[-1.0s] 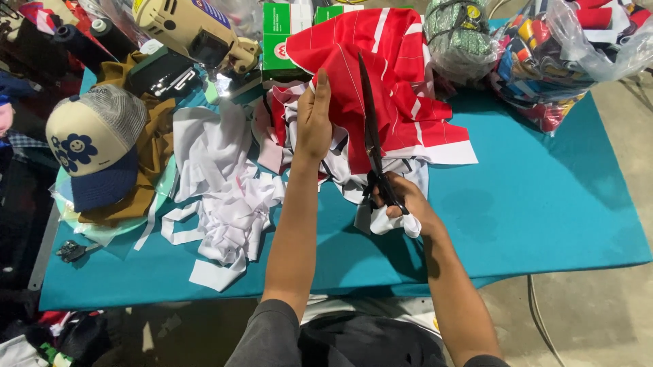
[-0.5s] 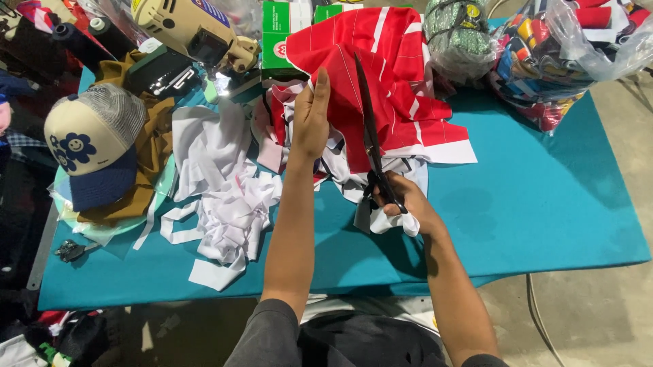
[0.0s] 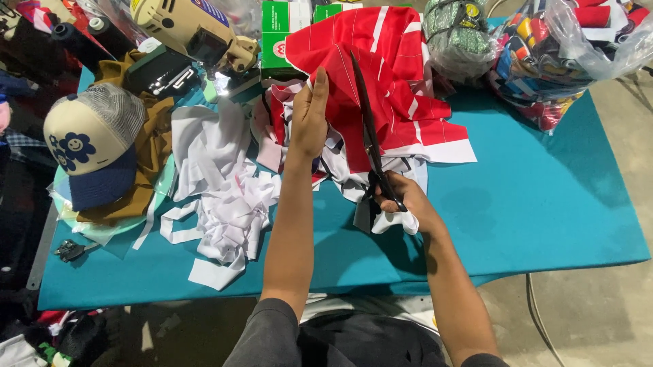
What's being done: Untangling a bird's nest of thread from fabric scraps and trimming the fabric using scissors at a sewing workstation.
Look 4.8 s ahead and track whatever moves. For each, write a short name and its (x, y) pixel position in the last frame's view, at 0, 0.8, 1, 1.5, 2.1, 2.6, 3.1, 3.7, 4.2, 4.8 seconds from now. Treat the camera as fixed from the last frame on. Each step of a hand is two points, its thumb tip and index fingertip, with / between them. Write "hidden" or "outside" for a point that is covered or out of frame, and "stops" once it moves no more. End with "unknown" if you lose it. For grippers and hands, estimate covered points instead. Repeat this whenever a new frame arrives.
large black scissors with cloth-wrapped handle: (373, 153) (376, 152) (376, 152) (376, 152) (375, 153) (374, 152) (422, 206) (414, 230) (405, 213) (386, 175)
left hand: (325, 77)/(334, 98) (336, 80)/(344, 99) (335, 80)/(345, 95) (332, 78)/(342, 98) (333, 79)/(345, 97) (337, 82)/(351, 106) (315, 76)/(341, 84) (384, 101)/(376, 122) (376, 97)/(360, 122) (385, 104)/(367, 82)
right hand: (379, 205)/(377, 194) (381, 206)/(379, 193) (376, 200)/(380, 196) (376, 199)/(382, 198) (381, 207)/(380, 198) (380, 209)/(379, 207) (454, 274)/(423, 262) (420, 288)/(413, 287) (407, 270)/(400, 266) (375, 228)/(382, 221)

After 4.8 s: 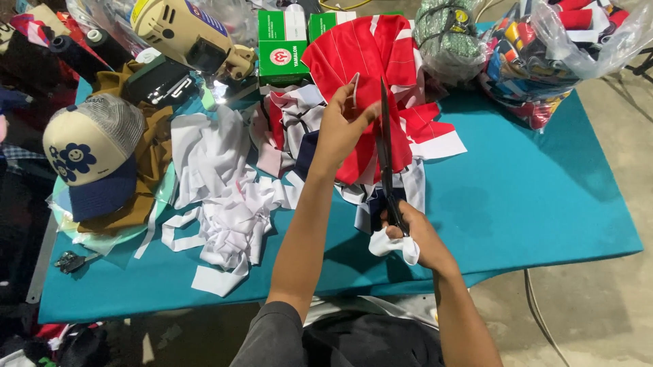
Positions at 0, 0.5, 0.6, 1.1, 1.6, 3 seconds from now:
large black scissors with cloth-wrapped handle: (387, 175) (385, 182) (387, 176) (369, 153) (370, 156) (375, 154)
left hand: (384, 107)/(366, 86) (352, 91)/(365, 112) (352, 92)/(365, 115) (351, 96)/(350, 105) (357, 98)/(343, 86) (340, 86)/(347, 87)
right hand: (378, 228)/(384, 221) (381, 231)/(380, 230) (385, 226)/(382, 222) (367, 212)/(372, 196) (378, 217)/(374, 198) (381, 207)/(378, 201)

